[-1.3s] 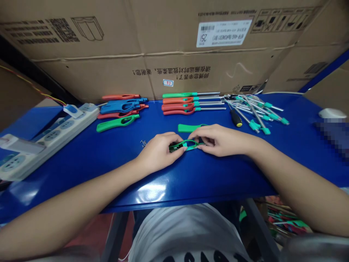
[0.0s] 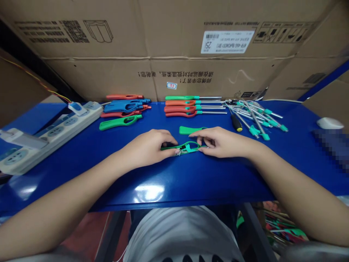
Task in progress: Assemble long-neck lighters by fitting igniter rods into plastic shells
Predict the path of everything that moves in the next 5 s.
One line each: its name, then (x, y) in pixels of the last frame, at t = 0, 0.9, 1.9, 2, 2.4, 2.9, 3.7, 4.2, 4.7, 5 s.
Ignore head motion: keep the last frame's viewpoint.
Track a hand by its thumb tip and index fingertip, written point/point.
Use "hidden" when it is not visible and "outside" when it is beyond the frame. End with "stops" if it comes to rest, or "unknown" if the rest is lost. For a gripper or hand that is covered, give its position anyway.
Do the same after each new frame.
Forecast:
green shell cover half: (190, 131) (192, 132) (188, 140) (188, 140) (189, 141) (189, 145) stops
left hand: (179, 151)/(180, 146) (178, 152)/(175, 150) (181, 146)/(186, 132) (180, 146)/(187, 133) (183, 147)/(182, 140) (183, 151)/(181, 147) stops
right hand: (202, 150)/(189, 139) (198, 136)/(199, 136) (199, 144)/(198, 143) (199, 144)/(198, 144) (201, 151)/(198, 146) (201, 150)/(199, 150) (206, 151)/(201, 152) (204, 151)/(200, 153) stops

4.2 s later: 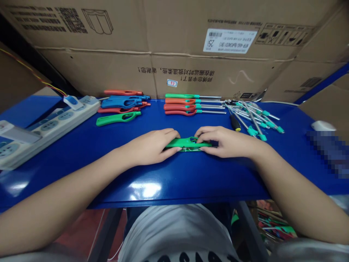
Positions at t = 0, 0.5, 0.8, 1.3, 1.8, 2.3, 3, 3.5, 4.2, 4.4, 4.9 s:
green lighter body with metal rod: (190, 149) (190, 149) (189, 149) (189, 149) (190, 149) (189, 148) (189, 148) (189, 148) (188, 143) (188, 142) (189, 136)
green shell cover half: (188, 143) (187, 142) (187, 143) (187, 143) (188, 144) (188, 146) (187, 146) (188, 146) (187, 141) (187, 141) (187, 134)
left hand: (180, 149)/(179, 145) (179, 149)/(179, 143) (180, 149)/(179, 144) (180, 149)/(179, 143) (178, 151)/(179, 143) (175, 153)/(177, 145) (177, 152)/(179, 145) (176, 153)/(178, 146) (179, 146)/(173, 144) (179, 145)/(174, 144) (177, 141)/(173, 137)
right hand: (203, 149)/(199, 151) (202, 149)/(197, 150) (202, 148)/(197, 149) (202, 149)/(198, 148) (206, 149)/(202, 147) (205, 152)/(205, 148) (205, 151)/(207, 150) (203, 151)/(200, 146) (197, 147)/(197, 144) (197, 147)/(199, 144) (201, 139)/(206, 139)

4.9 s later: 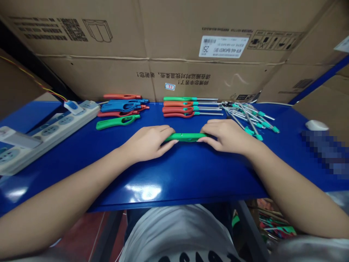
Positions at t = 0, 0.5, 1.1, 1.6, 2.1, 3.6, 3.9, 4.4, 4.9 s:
green lighter body with metal rod: (187, 138) (187, 139) (185, 136) (181, 133) (181, 134) (181, 142) (182, 142) (192, 146) (197, 148)
green shell cover half: (186, 136) (186, 137) (184, 135) (180, 132) (180, 133) (180, 141) (181, 142) (191, 145) (196, 147)
teal plastic collar: hidden hidden hidden hidden (203, 129) (196, 141) (196, 139) (210, 142) (216, 143)
left hand: (176, 143)/(172, 139) (181, 146)/(180, 134) (180, 143)/(179, 138) (172, 139)/(170, 137) (173, 140)/(172, 139) (180, 147)/(170, 152) (177, 147)/(175, 143) (177, 150)/(178, 144) (178, 155)/(185, 148)
right hand: (199, 140)/(204, 140) (198, 140)/(195, 137) (198, 138)/(195, 134) (204, 134)/(201, 123) (202, 133)/(200, 130) (197, 140)/(194, 142) (194, 142)/(196, 143) (216, 128)/(223, 124) (234, 123)/(234, 115)

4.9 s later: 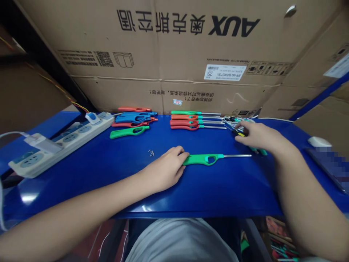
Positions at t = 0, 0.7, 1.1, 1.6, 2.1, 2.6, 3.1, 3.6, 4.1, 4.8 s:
green lighter body with metal rod: (203, 159) (204, 171) (204, 172) (209, 169) stops
green shell cover half: (202, 159) (204, 172) (204, 172) (208, 169) stops
black and yellow screwdriver: (236, 131) (182, 149) (180, 151) (197, 135) (214, 133) (216, 135) (216, 136) (211, 132) (204, 135) (215, 138)
teal plastic collar: (220, 156) hidden hidden hidden (231, 162) (231, 162) (231, 162) (231, 162) hidden hidden
small metal screw: hidden hidden hidden (170, 137) (184, 140) (189, 147) (191, 149) (192, 158) (192, 160) (199, 166)
left hand: (185, 166)/(190, 159) (194, 182)/(202, 170) (195, 182)/(201, 171) (196, 180)/(200, 167) (196, 158)/(193, 147) (191, 150)/(193, 150) (192, 153)/(194, 152) (193, 162)/(194, 163) (193, 163)/(193, 165) (200, 180)/(201, 159)
right hand: (237, 137)/(236, 129) (186, 152)/(182, 148) (184, 153)/(180, 150) (205, 132)/(203, 133) (221, 126)/(217, 130) (222, 126)/(219, 133) (221, 126)/(219, 133) (200, 135)/(203, 118) (196, 143)/(201, 114) (199, 142)/(207, 118)

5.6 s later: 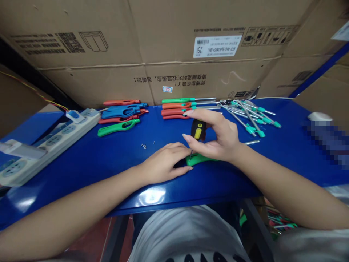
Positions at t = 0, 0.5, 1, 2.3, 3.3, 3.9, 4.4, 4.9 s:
green lighter body with metal rod: (204, 159) (197, 161) (203, 158) (205, 157) (202, 157) (205, 157) stops
green shell cover half: (203, 159) (196, 160) (202, 157) (204, 156) (200, 156) (204, 156) stops
black and yellow screwdriver: (197, 132) (186, 134) (189, 131) (200, 131) (191, 134) (200, 133) (197, 135) (192, 134)
right hand: (186, 139)/(185, 116) (188, 145)/(172, 119) (188, 139)/(177, 116) (188, 139)/(183, 118) (195, 134)/(180, 121) (186, 142)/(184, 125) (196, 136)/(183, 123) (199, 129)/(180, 118)

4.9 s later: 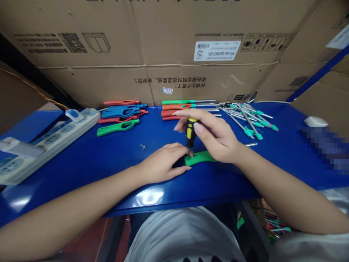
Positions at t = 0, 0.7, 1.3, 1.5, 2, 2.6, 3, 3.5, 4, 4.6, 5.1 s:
green lighter body with metal rod: (203, 157) (203, 158) (203, 157) (203, 157) (203, 157) (204, 157) (203, 157) (204, 157) (204, 157) (195, 154) (177, 101)
green shell cover half: (202, 156) (201, 157) (202, 157) (202, 157) (202, 157) (203, 157) (202, 157) (203, 157) (203, 157) (194, 154) (176, 101)
black and yellow screwdriver: (191, 135) (190, 137) (196, 138) (191, 135) (200, 137) (190, 135) (191, 136) (201, 135) (191, 137) (250, 95) (251, 98)
teal plastic collar: hidden hidden hidden hidden hidden hidden hidden hidden hidden (213, 152) (192, 98)
left hand: (190, 168)/(193, 159) (190, 169)/(193, 160) (190, 168)/(192, 160) (190, 169)/(193, 160) (190, 169)/(193, 160) (190, 168)/(194, 160) (190, 168)/(193, 161) (191, 168)/(195, 161) (190, 168)/(193, 161) (180, 159)/(187, 151) (167, 106)/(169, 101)
right hand: (198, 130)/(179, 120) (199, 137)/(180, 125) (194, 138)/(183, 125) (195, 131)/(179, 120) (188, 143)/(182, 128) (199, 127)/(178, 122) (193, 133)/(181, 126) (192, 135)/(183, 129) (192, 140)/(177, 129) (243, 90)/(252, 89) (243, 95)/(252, 95)

